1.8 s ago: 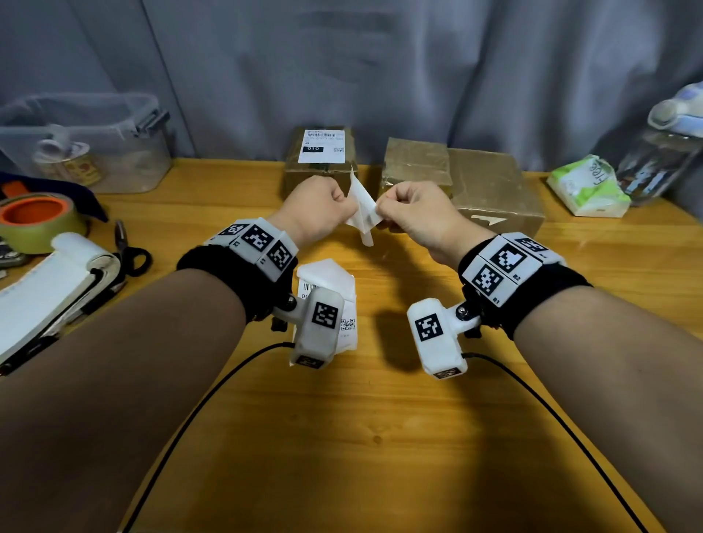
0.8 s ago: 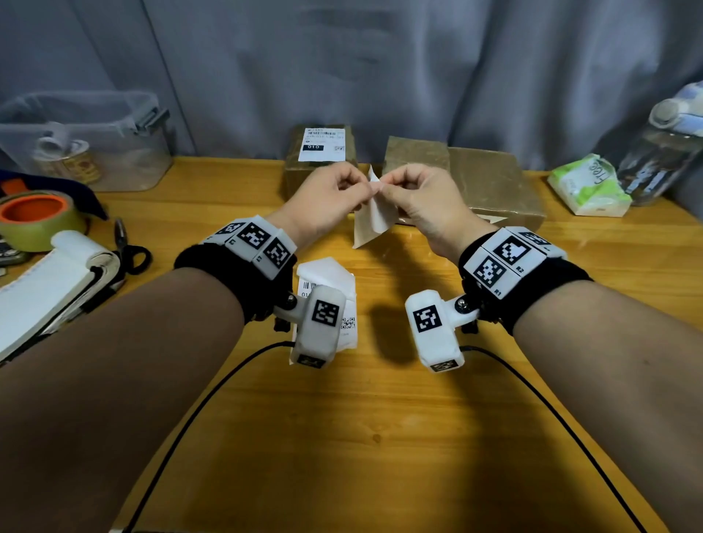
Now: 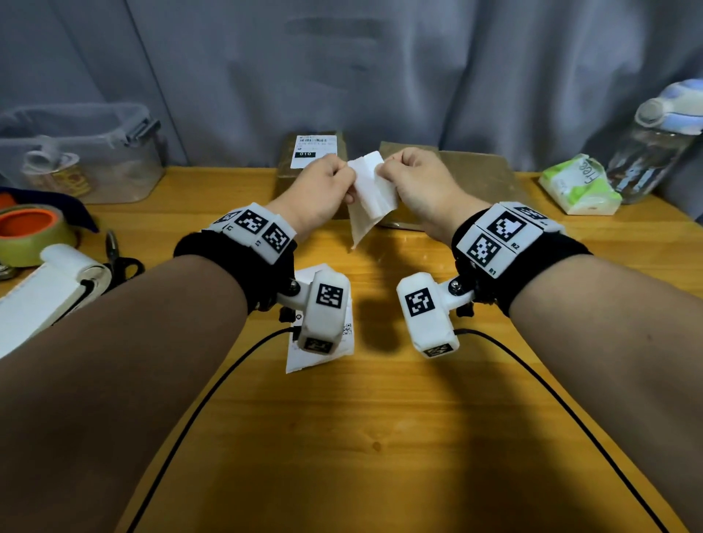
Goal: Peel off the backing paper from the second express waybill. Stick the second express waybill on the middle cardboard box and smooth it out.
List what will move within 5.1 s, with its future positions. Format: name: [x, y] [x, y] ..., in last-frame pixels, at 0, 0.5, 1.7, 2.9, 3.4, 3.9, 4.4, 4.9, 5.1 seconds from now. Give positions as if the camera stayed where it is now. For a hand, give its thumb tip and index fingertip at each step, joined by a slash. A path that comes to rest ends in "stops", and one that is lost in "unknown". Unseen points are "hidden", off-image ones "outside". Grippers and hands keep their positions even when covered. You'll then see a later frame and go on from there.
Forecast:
white printed express waybill: [376, 191] [382, 168] [374, 180] [385, 167] [385, 164] [389, 166] [407, 158] [392, 177] [391, 176]
white backing paper: [360, 198] [361, 178] [346, 196] [328, 193] [317, 198] [316, 210] [297, 222] [309, 256] [309, 256]
left hand: [351, 169]/[355, 180] [344, 165]/[351, 175] [348, 193]/[345, 196] [307, 195]/[296, 194] [288, 206]/[278, 203] [283, 220]/[275, 215] [291, 213]/[277, 215] [371, 189]/[352, 176] [390, 194]/[370, 184]
right hand: [378, 165]/[379, 170] [399, 149]/[398, 156] [392, 160]/[391, 177] [418, 138]/[410, 154] [422, 130]/[415, 148] [425, 126]/[423, 149] [429, 127]/[429, 140] [404, 138]/[391, 164] [403, 135]/[393, 175]

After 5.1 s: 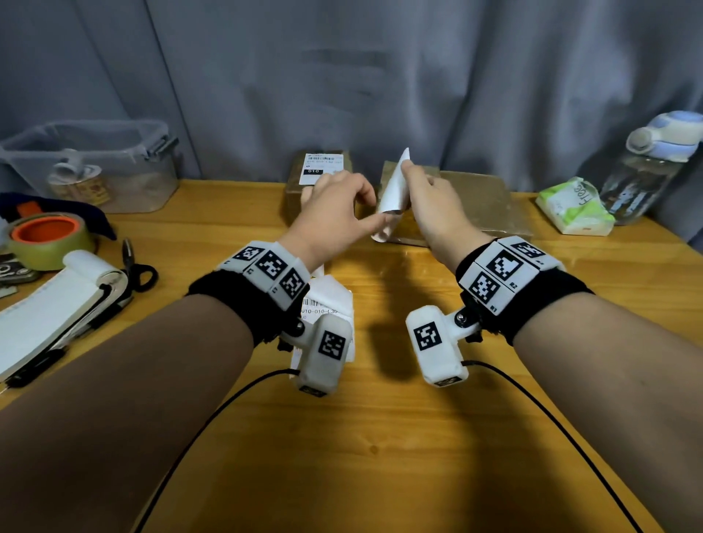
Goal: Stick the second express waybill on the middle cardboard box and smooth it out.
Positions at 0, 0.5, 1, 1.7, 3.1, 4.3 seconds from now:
white printed express waybill: [393, 194] [398, 191] [445, 170] [431, 179] [439, 240] [431, 238]
small taped cardboard box: [404, 215] [404, 215] [424, 186] [416, 214] [440, 284] [440, 284]
left hand: [392, 211]/[374, 202] [375, 185]/[381, 204] [396, 152]/[389, 168] [385, 180]/[375, 162] [421, 243]/[414, 220] [410, 235]/[394, 220]
right hand: [405, 158]/[395, 193] [416, 195]/[425, 225] [450, 189]/[446, 173] [431, 196]/[430, 181] [453, 252]/[440, 223] [455, 245]/[450, 241]

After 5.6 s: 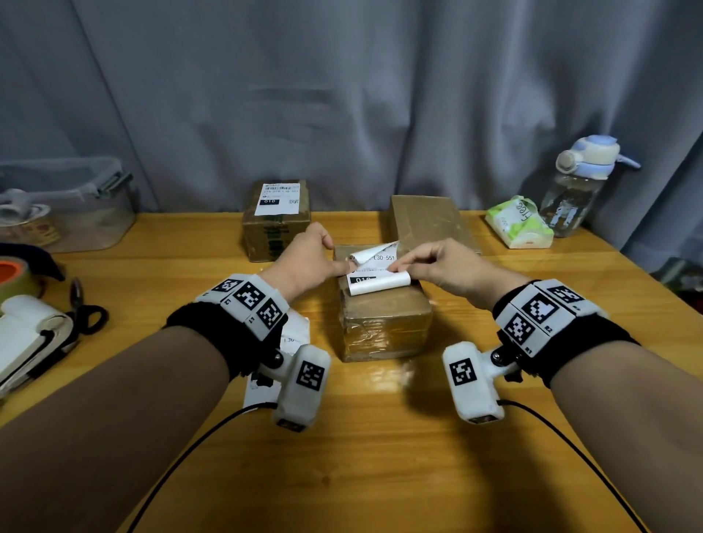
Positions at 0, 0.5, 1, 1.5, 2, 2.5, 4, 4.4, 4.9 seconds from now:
left hand: [361, 261]/[334, 244] [358, 267]/[314, 235] [358, 271]/[321, 243] [363, 288]/[342, 225] [381, 281]/[353, 224] [373, 266]/[343, 229] [372, 274]/[371, 266] [368, 285]/[360, 293] [356, 295]/[370, 293]
right hand: [398, 270]/[388, 267] [417, 249]/[407, 275] [408, 310]/[394, 283] [395, 317]/[386, 275] [397, 270]/[388, 278] [374, 277]/[383, 264] [384, 288]/[371, 284] [383, 288]/[385, 293] [380, 294]/[375, 289]

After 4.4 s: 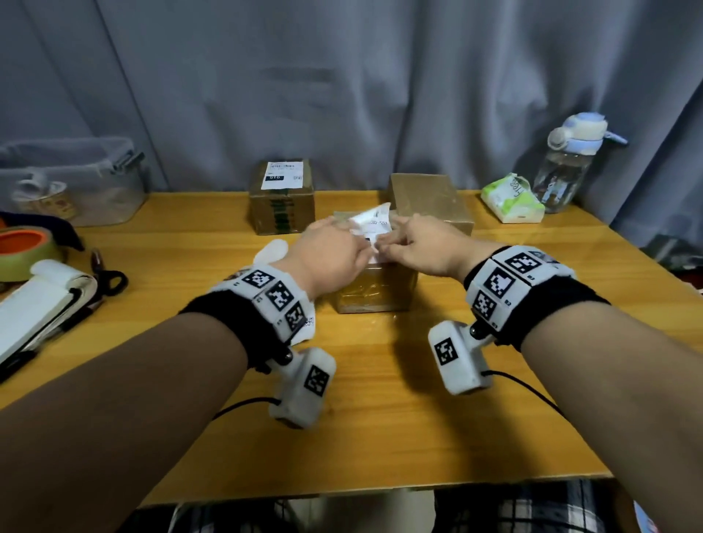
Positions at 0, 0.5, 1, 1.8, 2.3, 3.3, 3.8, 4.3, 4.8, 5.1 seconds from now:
white printed express waybill: [371, 229] [368, 233] [367, 237] [366, 235] [361, 235] [358, 244] [366, 237] [360, 237] [363, 233] [352, 234]
left hand: [367, 245]/[361, 256] [357, 250]/[369, 255] [347, 261]/[359, 254] [364, 238]/[364, 228] [369, 238]/[346, 208] [357, 244]/[339, 208] [356, 242]/[341, 198] [371, 253]/[346, 209] [364, 250]/[347, 214] [344, 234]/[345, 214]
right hand: [381, 249]/[384, 255] [379, 252]/[374, 252] [378, 249]/[380, 255] [376, 225]/[372, 239] [374, 226]/[367, 211] [351, 228]/[343, 212] [373, 220]/[373, 205] [371, 227]/[361, 211] [366, 225]/[367, 225] [349, 236]/[354, 215]

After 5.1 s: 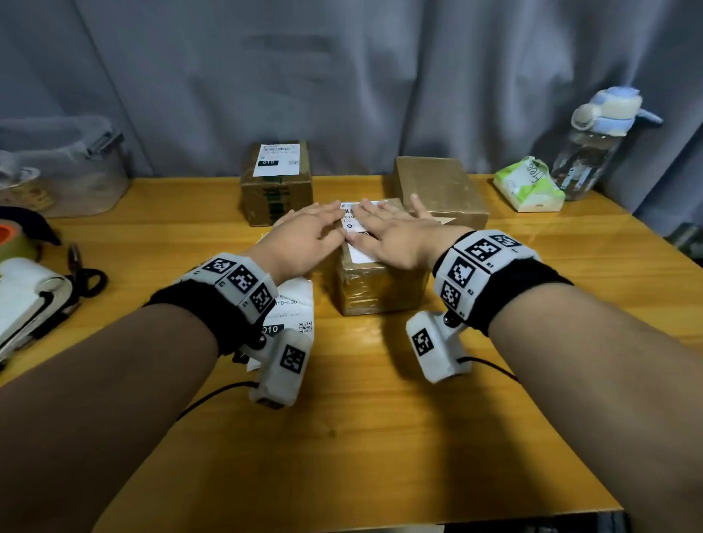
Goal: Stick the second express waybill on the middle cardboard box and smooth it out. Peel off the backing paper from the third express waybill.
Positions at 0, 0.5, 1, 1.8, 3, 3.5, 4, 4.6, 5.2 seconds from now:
white printed express waybill: [355, 229] [364, 227] [372, 231] [360, 201] [344, 156] stops
small taped cardboard box: [381, 273] [381, 273] [376, 266] [363, 227] [339, 163] [320, 172] stops
white printed express waybill: [286, 314] [286, 314] [286, 314] [286, 314] [286, 314] [284, 319] [281, 319] [311, 281] [329, 255]
left hand: [345, 229]/[346, 206] [375, 261]/[343, 210] [375, 269]/[372, 245] [346, 191]/[330, 177] [311, 213]/[307, 210] [277, 272]/[277, 261] [259, 251]/[264, 232] [298, 238]/[296, 240] [299, 218]/[300, 223]
right hand: [351, 232]/[356, 206] [373, 244]/[364, 222] [384, 276]/[377, 228] [367, 240]/[368, 213] [349, 204]/[349, 181] [305, 298]/[312, 267] [294, 300]/[300, 284] [313, 229]/[308, 210] [304, 207]/[299, 177]

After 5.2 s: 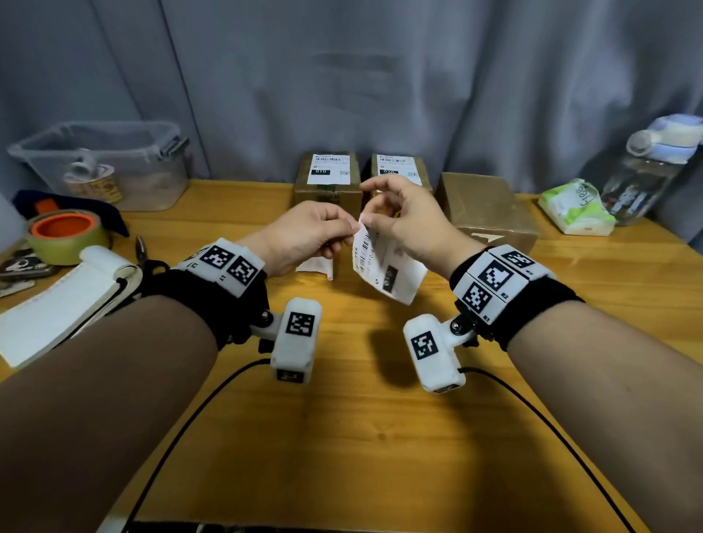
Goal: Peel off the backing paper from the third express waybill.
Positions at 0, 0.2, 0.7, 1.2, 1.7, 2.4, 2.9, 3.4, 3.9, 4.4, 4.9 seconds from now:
white printed express waybill: [387, 264] [376, 236] [354, 233] [355, 238] [353, 237] [354, 224] [357, 213] [360, 209] [356, 197] [359, 203] [356, 209]
left hand: [358, 226]/[360, 231] [351, 217]/[352, 220] [359, 212]/[365, 216] [359, 211]/[365, 218] [364, 206]/[366, 214] [349, 208]/[354, 215] [339, 207]/[344, 214] [333, 203]/[343, 211] [353, 206]/[354, 217] [354, 208]/[349, 205] [350, 217]/[343, 206]
right hand: [364, 216]/[361, 188] [365, 213]/[364, 212] [366, 216]/[362, 216] [368, 216]/[362, 218] [367, 214]/[362, 218] [365, 210]/[364, 217] [372, 205]/[366, 210] [373, 206]/[367, 212] [361, 217]/[360, 221] [354, 220]/[358, 232] [370, 222]/[369, 223]

